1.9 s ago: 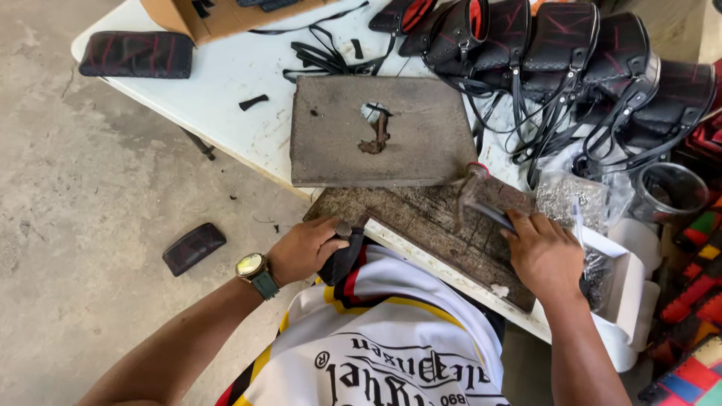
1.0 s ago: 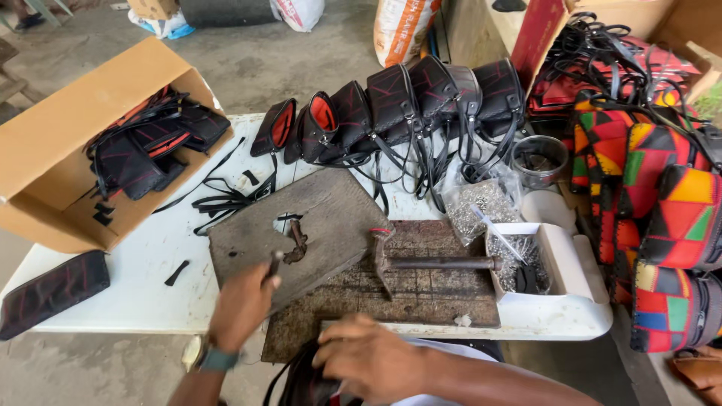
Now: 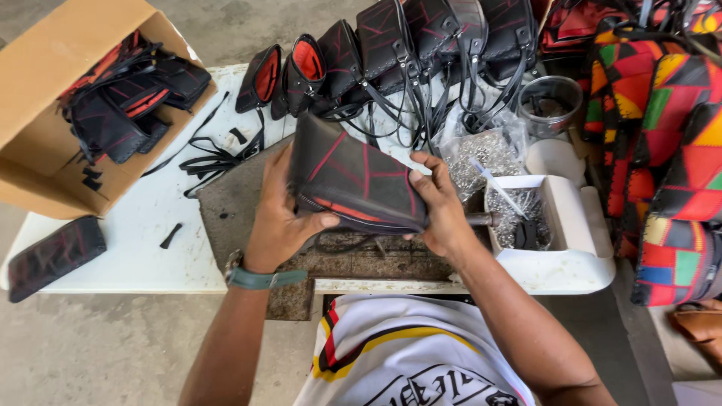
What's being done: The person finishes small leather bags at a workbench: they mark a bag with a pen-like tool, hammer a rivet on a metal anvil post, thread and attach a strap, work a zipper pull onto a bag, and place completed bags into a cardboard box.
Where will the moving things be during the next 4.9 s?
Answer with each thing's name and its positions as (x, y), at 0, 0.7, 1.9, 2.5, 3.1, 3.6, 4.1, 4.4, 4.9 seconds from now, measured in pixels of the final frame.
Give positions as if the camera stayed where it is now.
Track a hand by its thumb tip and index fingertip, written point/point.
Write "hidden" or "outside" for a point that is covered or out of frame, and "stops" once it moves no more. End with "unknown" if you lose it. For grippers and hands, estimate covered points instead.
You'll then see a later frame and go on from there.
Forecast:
black leather pouch with wrist strap: (359, 180) (319, 148) (405, 38) (336, 39) (341, 63) (345, 82) stops
black red-stitched pouch without strap: (56, 257) (56, 257) (56, 257) (56, 257) (40, 248) (127, 196) (350, 192) (362, 208) (345, 221)
clear ballpoint pen: (500, 189) (500, 189) (500, 189) (500, 189) (500, 189) (500, 189) (500, 189) (500, 189) (482, 178)
left hand: (335, 226)/(294, 140) (306, 155)/(303, 140) (349, 194)/(344, 176) (261, 252)/(253, 244) (101, 233)/(64, 221) (52, 238)/(74, 231) (282, 210)/(273, 190) (386, 227)/(375, 227) (338, 242)/(345, 228)
right hand: (417, 176)/(413, 169) (422, 207)/(399, 181) (422, 64)/(430, 25) (334, 36)/(356, 21) (374, 140)/(380, 129) (335, 221)/(336, 180) (384, 216)/(389, 186) (397, 241)/(384, 197) (499, 192)/(497, 175)

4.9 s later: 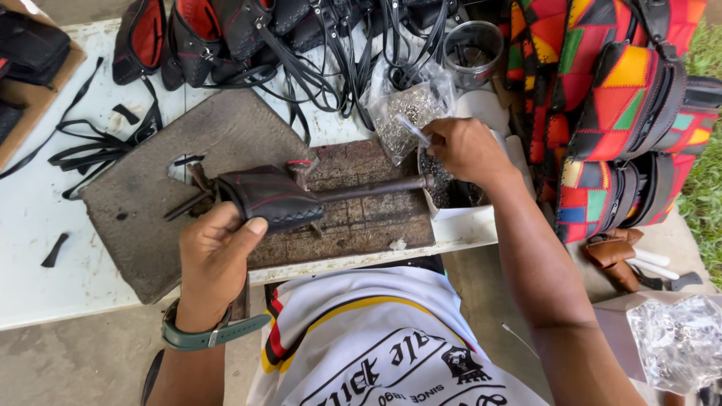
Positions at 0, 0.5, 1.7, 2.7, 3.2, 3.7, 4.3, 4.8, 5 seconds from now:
black red-stitched pouch without strap: (269, 198) (246, 174) (267, 157) (274, 145) (275, 156) (278, 155) (241, 147) (248, 169) (247, 163)
clear ballpoint pen: (415, 132) (493, 162) (322, 100) (445, 69) (348, 135) (347, 137) (418, 157) (417, 173) (426, 181)
small black leather tab with holes: hidden hidden (304, 152) (290, 143) (302, 150) (296, 144) (310, 156) (322, 157) (328, 156)
left hand: (263, 223)/(270, 207) (251, 189)/(258, 180) (263, 129)/(287, 141) (292, 148)/(291, 139) (260, 142)/(271, 154) (297, 153)/(294, 152) (307, 161)/(305, 152) (325, 170)/(316, 174) (330, 171)/(319, 176)
right hand: (433, 146)/(430, 127) (461, 185)/(469, 166) (304, 134)/(300, 122) (393, 112)/(384, 124) (312, 168)/(319, 178) (318, 166)/(321, 176) (346, 167)/(357, 154) (340, 166)/(356, 156) (342, 170)/(363, 159)

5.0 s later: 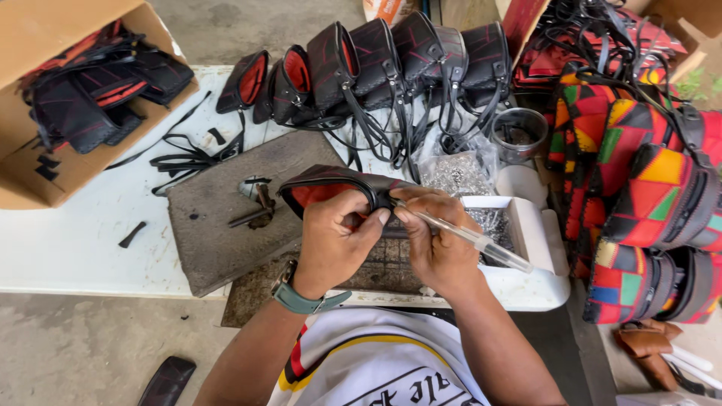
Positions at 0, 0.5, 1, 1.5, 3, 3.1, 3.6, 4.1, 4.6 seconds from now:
black red-stitched pouch without strap: (344, 189) (361, 192) (390, 201) (377, 199) (374, 193) (378, 194) (357, 196) (332, 207) (339, 210)
clear ballpoint pen: (465, 235) (471, 228) (515, 230) (466, 263) (472, 266) (454, 260) (484, 197) (470, 205) (470, 205)
small black leather tab with holes: (382, 200) (382, 198) (377, 194) (383, 191) hidden hidden (341, 192) (328, 201) (492, 225)
left hand: (382, 212)/(372, 215) (388, 212)/(385, 208) (385, 203)/(383, 201) (387, 198)/(377, 201) (390, 202)/(378, 207) (391, 200)/(379, 208) (347, 198)/(342, 200) (330, 205)/(323, 207) (321, 200)/(314, 216)
right hand: (395, 212)/(415, 206) (404, 206)/(423, 199) (417, 216)/(434, 208) (400, 234)/(414, 232) (401, 234)/(416, 230) (403, 229)/(415, 224) (482, 229)/(495, 210) (331, 234)/(338, 206) (483, 223)/(483, 215)

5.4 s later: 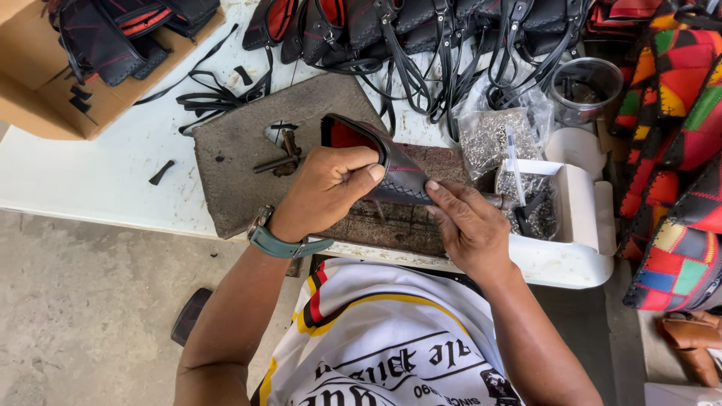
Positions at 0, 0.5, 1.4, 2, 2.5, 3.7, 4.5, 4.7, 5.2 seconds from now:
black red-stitched pouch without strap: (384, 164) (394, 179) (360, 261) (352, 271) (348, 274) (287, 280) (286, 278) (281, 275) (276, 271)
worn grey work slab: (284, 152) (284, 152) (284, 152) (285, 174) (279, 171) stops
thin metal hole punch: (291, 144) (291, 144) (291, 144) (291, 144) (290, 163) (237, 187) (240, 191) (239, 191) (242, 228)
left hand: (380, 170)/(364, 180) (383, 151)/(375, 166) (237, 162)/(232, 171) (240, 225)/(237, 234) (295, 148)/(276, 165) (254, 192)/(247, 189) (257, 196)/(249, 193) (256, 194)/(248, 192) (261, 233)/(259, 232)
right hand: (432, 207)/(430, 182) (429, 202)/(434, 173) (408, 279)/(411, 249) (391, 293)/(400, 258) (385, 300)/(390, 265) (314, 312)/(296, 295) (320, 301)/(298, 274) (310, 302)/(291, 271) (291, 297)/(285, 266)

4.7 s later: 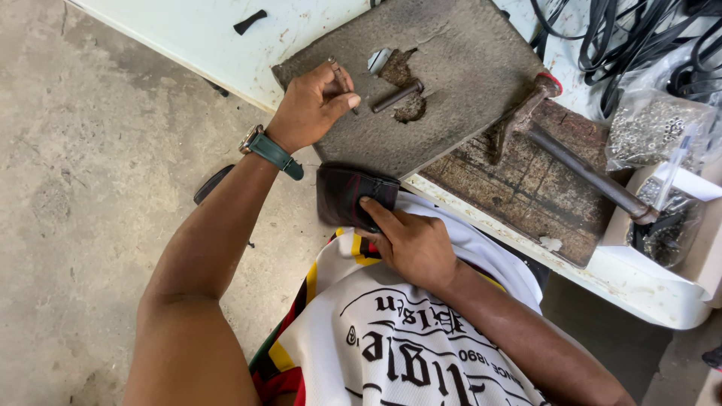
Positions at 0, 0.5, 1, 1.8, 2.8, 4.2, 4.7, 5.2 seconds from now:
hammer with red-rimmed head: (573, 161) (573, 161) (573, 161) (573, 161) (502, 51) (530, 154) stops
black red-stitched pouch without strap: (357, 198) (352, 192) (353, 184) (354, 192) (362, 193) (350, 189) (347, 183) (349, 182)
thin metal hole punch: (343, 85) (337, 131) (331, 122) (337, 143) (349, 160) (319, 84) (323, 99) (321, 127)
left hand: (356, 96)/(347, 90) (354, 145)/(349, 143) (348, 136)/(345, 133) (353, 167)/(345, 157) (358, 172)/(351, 163) (344, 100)/(329, 106) (345, 113)/(334, 107) (344, 147)/(339, 142)
right hand: (375, 237)/(369, 199) (359, 225)/(363, 190) (352, 222)/(354, 187) (386, 214)/(396, 176) (493, 102)/(522, 98) (360, 221)/(345, 204) (357, 215)/(347, 196) (361, 210)/(343, 192)

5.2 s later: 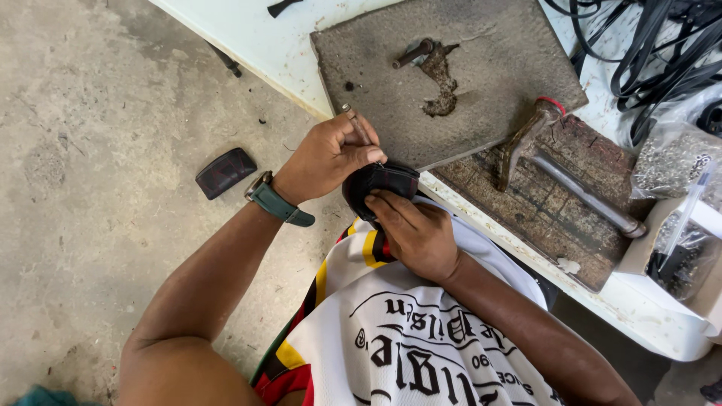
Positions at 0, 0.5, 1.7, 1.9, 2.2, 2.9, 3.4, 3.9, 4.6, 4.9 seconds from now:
hammer with red-rimmed head: (569, 184) (569, 184) (418, 147) (610, 80) (490, 147) (569, 195) stops
black red-stitched pouch without strap: (379, 189) (381, 190) (380, 180) (376, 187) (381, 196) (395, 193) (435, 242) (600, 158) (592, 162) (530, 139)
thin metal hole punch: (362, 132) (364, 140) (360, 162) (368, 168) (380, 174) (376, 163) (471, 68) (593, 80) (593, 80) hidden
left hand: (379, 153)/(372, 147) (380, 166)/(374, 158) (373, 163)/(370, 151) (364, 165)/(361, 162) (374, 172)/(371, 167) (374, 171)/(366, 161) (421, 89)/(401, 88) (508, 48)/(487, 42) (537, 109)/(540, 93) (522, 89)/(527, 58)
right hand: (387, 219)/(373, 200) (380, 216)/(372, 197) (512, 188)/(513, 170) (554, 151)/(547, 155) (539, 188)/(549, 164) (377, 235)/(364, 221) (467, 263)/(490, 250) (617, 214)/(656, 218) (593, 227)/(641, 246) (685, 232)/outside

